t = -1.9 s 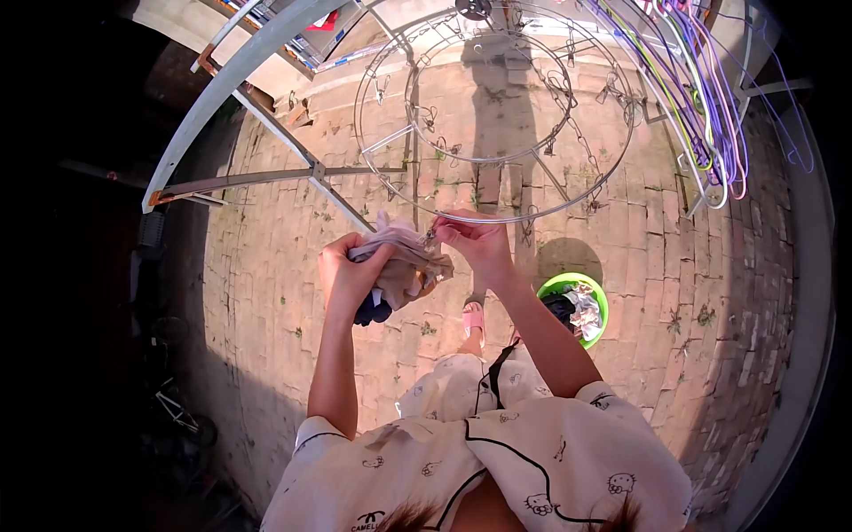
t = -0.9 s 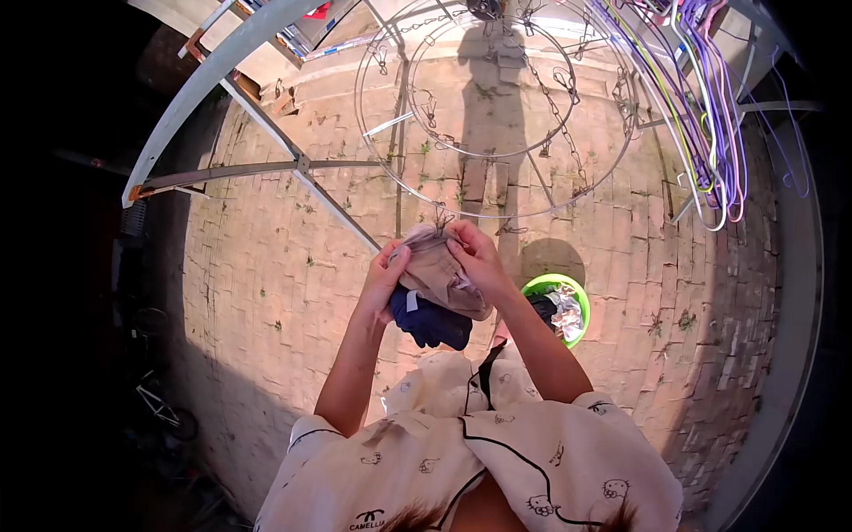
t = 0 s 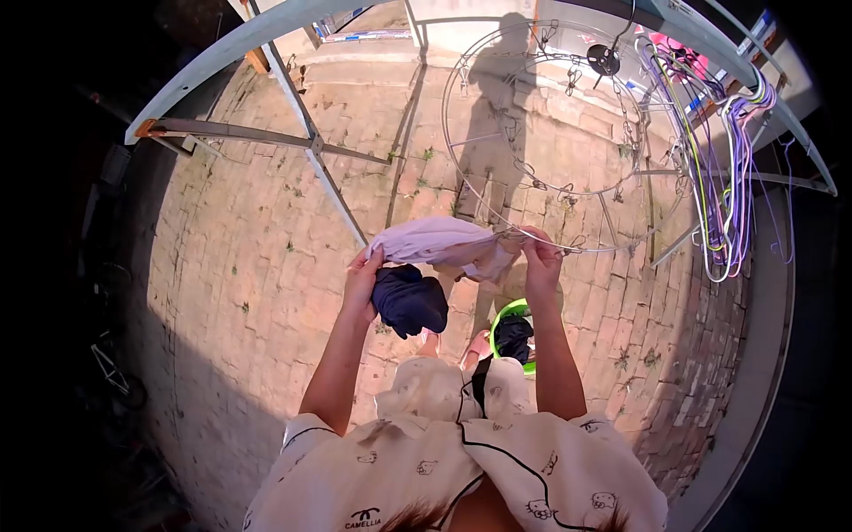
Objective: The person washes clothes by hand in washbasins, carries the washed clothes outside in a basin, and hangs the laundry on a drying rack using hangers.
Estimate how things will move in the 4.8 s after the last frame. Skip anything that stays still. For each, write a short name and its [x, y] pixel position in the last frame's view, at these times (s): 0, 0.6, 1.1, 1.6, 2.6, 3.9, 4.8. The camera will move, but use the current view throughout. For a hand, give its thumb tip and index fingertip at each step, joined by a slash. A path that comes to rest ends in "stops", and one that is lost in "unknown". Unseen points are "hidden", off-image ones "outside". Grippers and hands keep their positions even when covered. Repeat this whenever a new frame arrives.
round metal clip hanger: [559, 133] [561, 112] [557, 110] [557, 110] [560, 112] [557, 116] [549, 86]
tan underwear: [490, 258] [524, 236] [554, 211] stops
pale pink underwear: [423, 242] [326, 216] [374, 227] [418, 249] [467, 244] [472, 229] [511, 214]
navy blue underwear: [409, 301] [332, 273] [350, 289] [353, 286] [411, 263] [439, 244] [394, 252]
left hand: [382, 247]/[392, 242] [296, 215]/[307, 211] [316, 199]/[337, 201] [354, 232]/[355, 227] [447, 227]/[446, 222] [456, 208]/[460, 203] [352, 200]/[358, 187]
right hand: [523, 238]/[518, 229] [541, 224]/[535, 218] [525, 261]/[532, 254] [452, 249]/[445, 249] [492, 215]/[491, 196] [470, 213]/[474, 208] [439, 246]/[442, 226]

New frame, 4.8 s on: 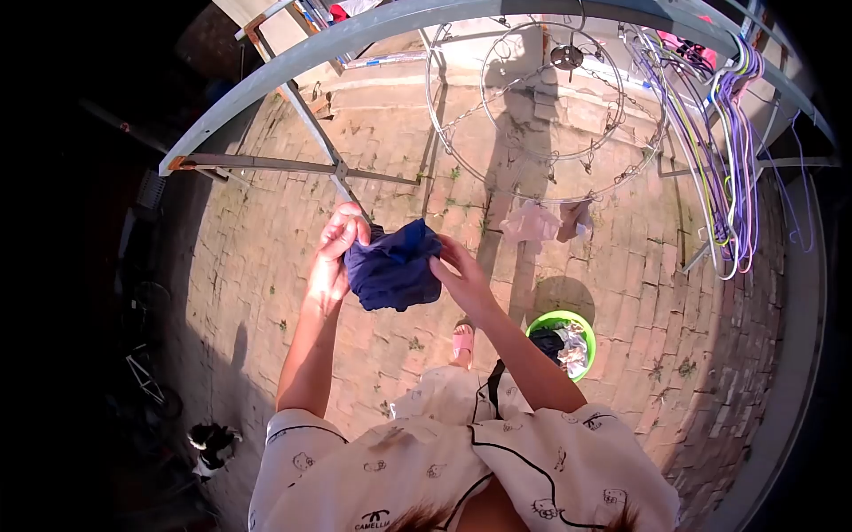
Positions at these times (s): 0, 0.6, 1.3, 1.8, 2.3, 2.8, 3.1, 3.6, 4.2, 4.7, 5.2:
round metal clip hanger: [549, 96] [549, 96] [549, 96] [549, 96] [486, 128] [482, 117] [476, 110] [464, 112] [460, 107] [477, 117] [504, 123]
navy blue underwear: [394, 267] [413, 243] [420, 166] [478, 129] [385, 217] [420, 169] [396, 172] [405, 142] [427, 163] [478, 144] [452, 189]
left hand: [351, 223]/[357, 211] [356, 240]/[361, 239] [397, 65]/[408, 61] [421, 80]/[441, 69] [381, 153]/[393, 152] [368, 134]/[377, 119] [346, 103]/[349, 101] [329, 76]/[344, 69] [366, 77]/[381, 76] [432, 71]/[438, 68] [381, 86]/[390, 100]
right hand: [438, 260]/[443, 242] [410, 225]/[405, 210] [452, 75]/[496, 76] [422, 119]/[459, 105] [378, 151]/[394, 134] [393, 144]/[402, 138] [394, 135]/[400, 140] [386, 130]/[392, 135] [376, 187]/[388, 173] [412, 75]/[428, 62] [403, 85]/[414, 88]

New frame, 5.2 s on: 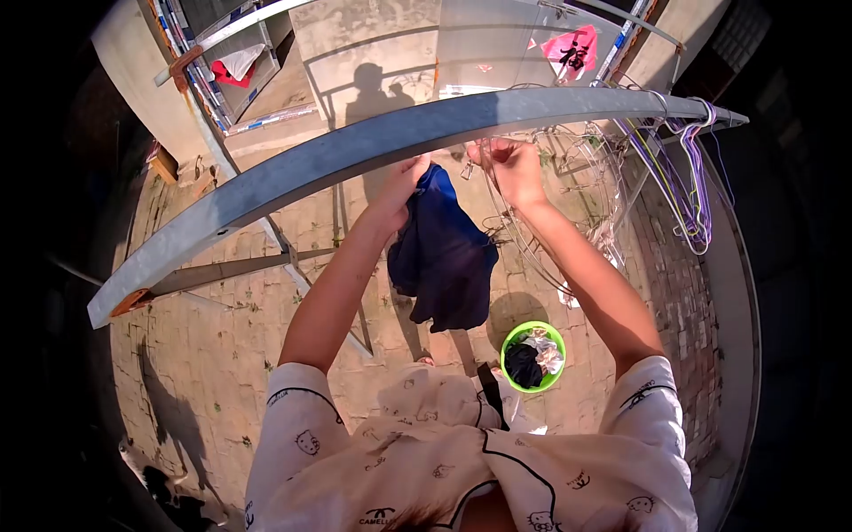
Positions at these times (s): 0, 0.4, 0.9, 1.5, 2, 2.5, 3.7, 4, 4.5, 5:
round metal clip hanger: [559, 186] [555, 180] [562, 182] [579, 196] stops
navy blue underwear: [442, 250] [447, 224] [445, 229] [480, 159] stops
cream socks: hidden hidden hidden [545, 352] [545, 352] [545, 352] [531, 352] [533, 353] [535, 352] [528, 348]
left hand: [432, 151]/[440, 167] [435, 141]/[444, 152] [441, 140]/[454, 153] [426, 236]/[426, 239] [535, 378]/[528, 377] [532, 368]/[529, 368] [542, 339]/[542, 339] [545, 341]/[543, 340] [542, 336]/[538, 335] [542, 331]/[540, 333]
right hand: [469, 152]/[474, 154] [467, 148]/[470, 146] [468, 152]/[472, 146] [687, 305]/[682, 294] [600, 389]/[597, 389] [540, 363]/[542, 361] [553, 348]/[555, 346] [549, 350]/[557, 346] [552, 346]/[557, 344] [551, 342]/[553, 341]

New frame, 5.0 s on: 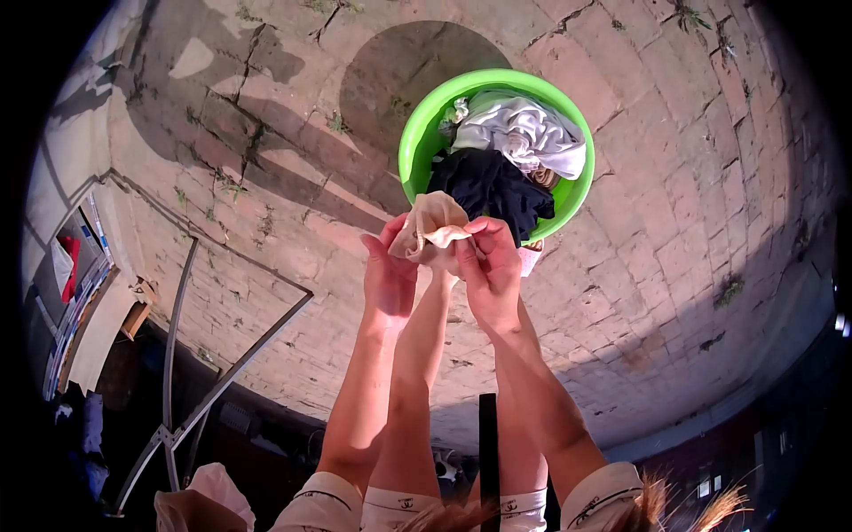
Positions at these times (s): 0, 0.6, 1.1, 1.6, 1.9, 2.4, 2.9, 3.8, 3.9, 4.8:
cream socks: [433, 233] [402, 284] [432, 312] [472, 473] outside hidden outside outside outside hidden
white sock: [457, 113] [456, 110] [444, 267] outside hidden hidden hidden hidden hidden hidden
white sock: hidden hidden [514, 145] [590, 506] hidden hidden hidden hidden hidden hidden
left hand: [392, 233]/[410, 211] [375, 245]/[378, 238] [435, 273]/[428, 267] outside unknown
right hand: [457, 244]/[465, 229] [455, 140]/[460, 130] [506, 170]/[509, 155] [628, 507]/[669, 451] unknown

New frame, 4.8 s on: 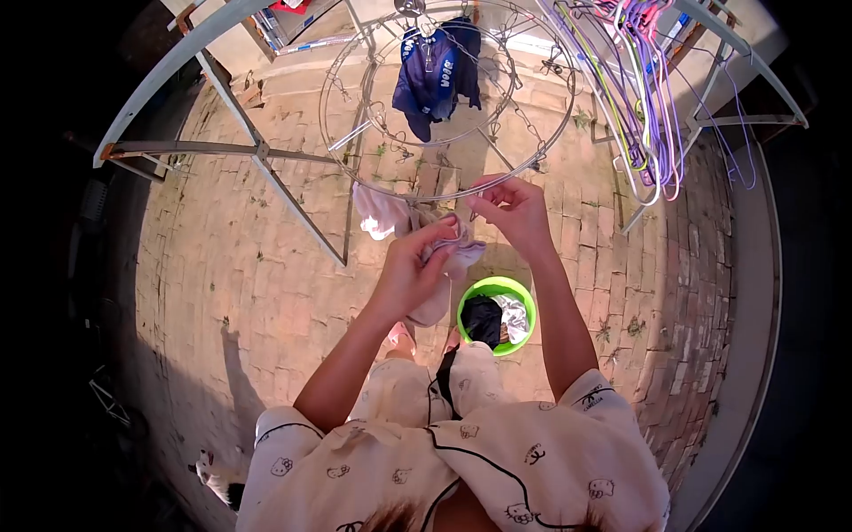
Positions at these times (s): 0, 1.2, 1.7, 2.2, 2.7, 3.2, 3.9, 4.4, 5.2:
round metal clip hanger: [447, 93] [444, 103] [438, 99] [434, 98] [434, 105] [424, 112] [427, 108] [444, 100] [468, 70]
cream socks: [430, 299] [337, 299] [360, 282] [348, 280] [352, 278] [381, 269] [393, 256] [416, 233] [541, 139]
white sock: [455, 250] [372, 266] [389, 249] [376, 243] [368, 203] stops
white sock: [459, 255] [374, 267] [392, 253] [380, 249] [525, 181] stops
left hand: [451, 249]/[455, 237] [352, 251]/[354, 240] [370, 231]/[366, 225] [360, 231]/[360, 228] [344, 257]/[323, 227] [362, 272]/[356, 237] [372, 247]/[373, 233] [402, 228]/[390, 208] [463, 306]/[458, 299]
right hand: [467, 202]/[471, 182] [378, 216]/[375, 214] [383, 223]/[378, 203] [448, 234]/[423, 193] [404, 219]/[399, 202] [374, 220]/[383, 212] [391, 221]/[399, 208] [418, 208]/[414, 179] [505, 359]/[504, 360]

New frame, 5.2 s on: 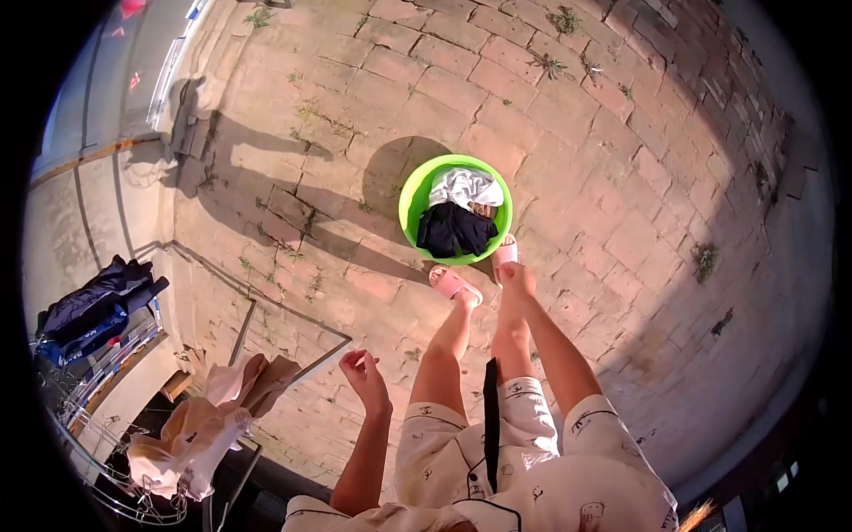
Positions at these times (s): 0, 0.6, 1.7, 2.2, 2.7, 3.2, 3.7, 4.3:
black shorts: [454, 230] [457, 230] [438, 321] [503, 529] [124, 411] [190, 453] [72, 118] hidden
left hand: [366, 354]/[357, 352] [426, 313]/[426, 312] [402, 338]/[376, 286] [378, 525]/[373, 481] unknown
right hand: [499, 270]/[501, 267] [439, 245]/[434, 236] [471, 393]/[453, 379] unknown

